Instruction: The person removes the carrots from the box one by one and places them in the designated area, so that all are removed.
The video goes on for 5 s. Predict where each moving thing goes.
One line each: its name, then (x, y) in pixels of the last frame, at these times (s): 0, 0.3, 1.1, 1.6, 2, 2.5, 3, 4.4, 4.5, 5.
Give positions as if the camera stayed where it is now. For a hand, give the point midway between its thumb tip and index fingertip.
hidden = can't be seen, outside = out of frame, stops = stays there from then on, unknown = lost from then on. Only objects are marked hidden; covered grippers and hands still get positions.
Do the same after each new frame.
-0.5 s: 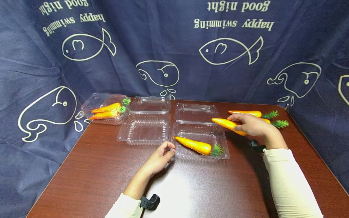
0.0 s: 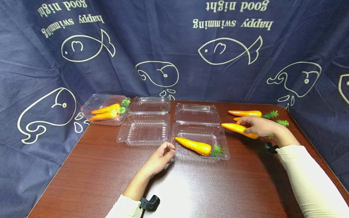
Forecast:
orange toy carrot: (241, 130) (247, 127) (252, 131) (252, 130) (253, 128) (252, 127) (258, 129) stops
right hand: (243, 130) (250, 127) (256, 131) (257, 130) (258, 129) (258, 128) (249, 122) (210, 129) (208, 130) (199, 138)

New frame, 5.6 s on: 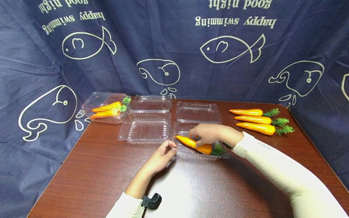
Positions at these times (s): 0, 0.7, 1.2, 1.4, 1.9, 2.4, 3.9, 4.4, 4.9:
orange toy carrot: (196, 145) (196, 145) (196, 141) (196, 140) (202, 131) (212, 129) (254, 133) (257, 136) (258, 136)
right hand: (195, 143) (195, 144) (196, 141) (197, 139) (205, 132) (216, 129) (255, 134) (260, 137) (263, 138)

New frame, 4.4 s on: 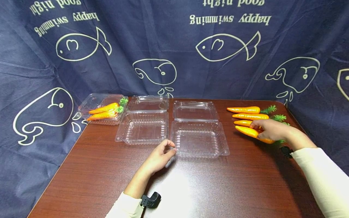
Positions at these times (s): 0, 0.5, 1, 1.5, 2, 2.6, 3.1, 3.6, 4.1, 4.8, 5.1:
open clear plastic clamshell box: (197, 128) (197, 128) (197, 128) (197, 128) (197, 128) (197, 128) (196, 126) (193, 123) (193, 121) stops
left hand: (179, 149) (179, 149) (179, 149) (179, 149) (179, 149) (179, 149) (178, 148) (172, 146) (142, 127) (113, 112) (113, 113)
right hand: (258, 135) (260, 135) (258, 134) (258, 132) (251, 127) (227, 131) (223, 130) (220, 126) (220, 123) stops

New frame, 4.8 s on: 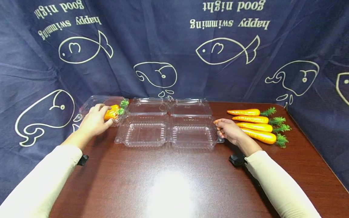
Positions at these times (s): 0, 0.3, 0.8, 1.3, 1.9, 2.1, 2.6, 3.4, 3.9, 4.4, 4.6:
closed clear box with two carrots: (104, 111) (104, 111) (103, 112) (99, 118) (93, 126) (91, 130) (85, 140) (78, 153) (75, 156) (78, 153) (78, 153)
left hand: (113, 114) (113, 115) (113, 119) (109, 125) (103, 135) (101, 140) (96, 150) (88, 163) (85, 169) (90, 163) (90, 164)

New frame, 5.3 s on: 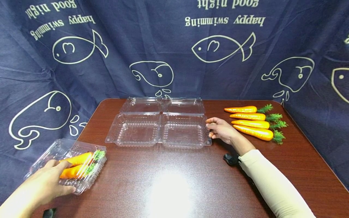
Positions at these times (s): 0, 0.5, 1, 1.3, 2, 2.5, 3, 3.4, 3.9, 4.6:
open clear plastic clamshell box: (183, 121) (180, 122) (176, 121) (173, 122) (169, 122) (164, 122) (156, 121) (150, 121) (147, 121) (146, 120)
open clear plastic clamshell box: (137, 121) (134, 121) (130, 121) (127, 121) (123, 121) (117, 121) (111, 121) (107, 121) stops
closed clear box with two carrots: (69, 165) (79, 161) (86, 162) (95, 162) (120, 164) (133, 165) (144, 166) (147, 167) (157, 168) (175, 169)
left hand: (77, 178) (92, 173) (99, 174) (107, 176) (125, 176) (134, 179) (142, 182) (146, 183) (155, 184) (176, 185)
right hand: (209, 125) (205, 125) (201, 125) (197, 125) (193, 122) (187, 121) (180, 120) (173, 120) (171, 119) (191, 127)

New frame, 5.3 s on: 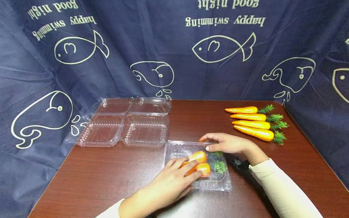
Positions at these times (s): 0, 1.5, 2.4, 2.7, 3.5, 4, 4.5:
closed clear box with two carrots: (197, 165) (196, 137) (200, 137) (200, 137) (199, 136) stops
left hand: (200, 182) (173, 146) (178, 148) stops
right hand: (206, 147) (211, 120) (229, 132) (230, 138) (226, 147) stops

